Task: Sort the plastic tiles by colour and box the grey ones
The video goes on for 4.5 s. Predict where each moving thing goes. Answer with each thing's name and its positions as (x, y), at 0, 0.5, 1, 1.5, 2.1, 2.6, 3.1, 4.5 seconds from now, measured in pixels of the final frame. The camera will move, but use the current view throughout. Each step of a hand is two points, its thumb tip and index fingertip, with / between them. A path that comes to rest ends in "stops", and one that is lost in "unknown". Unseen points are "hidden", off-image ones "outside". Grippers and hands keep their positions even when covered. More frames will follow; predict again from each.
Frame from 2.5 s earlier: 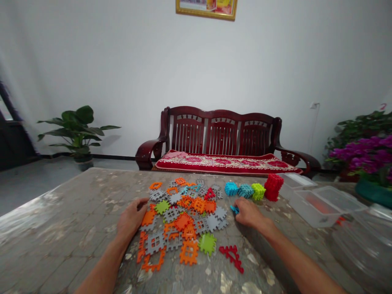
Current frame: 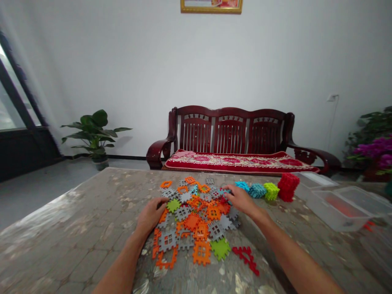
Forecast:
light blue triangular tile: hidden (243, 211) (243, 211) (243, 211) (243, 211) (243, 211) (241, 210) (256, 185)
right hand: (225, 195)/(220, 190) (266, 197)/(256, 181) (265, 195)/(248, 180) (261, 194)/(247, 179) (262, 194)/(248, 178) (264, 193)/(251, 178) (242, 216)/(237, 205) (264, 191)/(262, 193)

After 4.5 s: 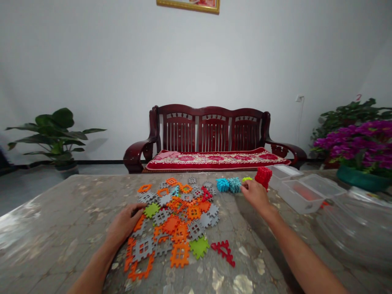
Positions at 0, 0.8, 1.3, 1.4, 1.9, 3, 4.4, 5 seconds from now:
small light blue tile: (175, 191) (175, 191) (174, 193) (175, 193) (204, 197) (234, 182) hidden hidden
orange square window tile: (194, 212) (194, 212) (194, 212) (194, 212) (194, 212) (194, 212) (207, 216) (212, 207)
lime green gear tile: (151, 210) (151, 210) (152, 210) (152, 210) (151, 210) (152, 210) (143, 216) (139, 229)
left hand: (143, 209)/(145, 207) (148, 212)/(151, 206) (148, 214)/(152, 210) (148, 214)/(152, 209) (148, 213)/(152, 209) (148, 212)/(151, 208) (152, 218)/(156, 207) (150, 211)/(154, 206)
right hand: (242, 187)/(241, 188) (208, 197)/(203, 197) (180, 192)/(173, 193) (180, 191)/(175, 194) (209, 200)/(204, 196) (238, 185)/(237, 187) (211, 216)/(204, 215) (219, 213)/(208, 203)

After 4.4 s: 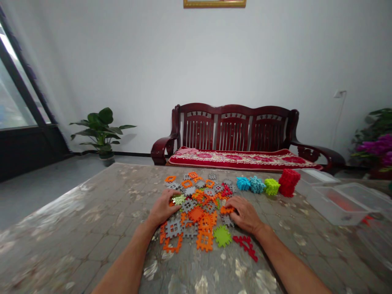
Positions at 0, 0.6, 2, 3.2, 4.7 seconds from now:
orange square window tile: (227, 210) (232, 203) (230, 202) hidden (246, 199)
lime green gear tile: (179, 199) (180, 205) (188, 204) stops
left hand: (178, 205)/(181, 196) (178, 198)/(180, 194) (232, 236)/(232, 210) (163, 199)/(163, 193) (164, 199)/(167, 197)
right hand: (231, 211)/(225, 209) (239, 209)/(229, 198) (238, 204)/(234, 201) (232, 220)/(226, 203) (254, 202)/(252, 194)

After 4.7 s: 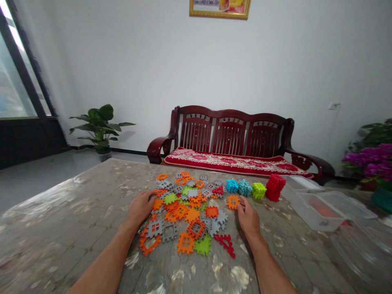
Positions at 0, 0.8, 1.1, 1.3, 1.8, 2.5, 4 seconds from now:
right hand: (240, 205)/(239, 197) (235, 208)/(234, 201) (236, 208)/(235, 201) (236, 207)/(234, 204) (237, 207)/(234, 203) (238, 200)/(233, 199) (238, 197)/(235, 197)

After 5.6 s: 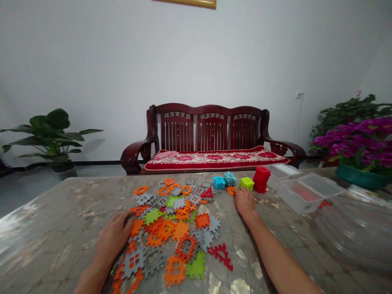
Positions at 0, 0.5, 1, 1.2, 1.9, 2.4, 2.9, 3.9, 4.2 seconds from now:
orange square window tile: (232, 191) (242, 200) (251, 200) (252, 198) (245, 191) (254, 197) (265, 198) (256, 188) (252, 192)
stack of lime green tiles: (246, 185) (246, 185) (246, 185) (246, 185) (241, 178) stops
stack of red tiles: (261, 179) (261, 179) (261, 179) (261, 179) (261, 179) (261, 179) (261, 179) (254, 173) (252, 173)
right hand: (238, 193)/(235, 192) (247, 202)/(244, 202) (258, 201)/(253, 200) (257, 200)/(253, 199) (251, 192)/(247, 192) (260, 200)/(256, 200) (272, 201)/(267, 199) (262, 190)/(259, 190) (259, 196)/(254, 195)

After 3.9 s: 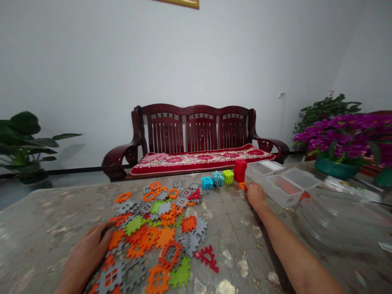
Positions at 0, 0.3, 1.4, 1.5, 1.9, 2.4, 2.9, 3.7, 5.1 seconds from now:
orange square window tile: (243, 185) (239, 190) (203, 197) (204, 200) stops
orange square tile: hidden hidden hidden hidden (169, 212) (203, 195) (208, 196) (212, 195) (208, 198)
right hand: (249, 187)/(246, 187) (246, 193)/(242, 192) (208, 201)/(206, 201) (195, 207)/(192, 203) (168, 219)/(167, 202) (206, 199)/(205, 186) (210, 199)/(211, 188) (215, 200)/(212, 188) (162, 243)/(164, 231)

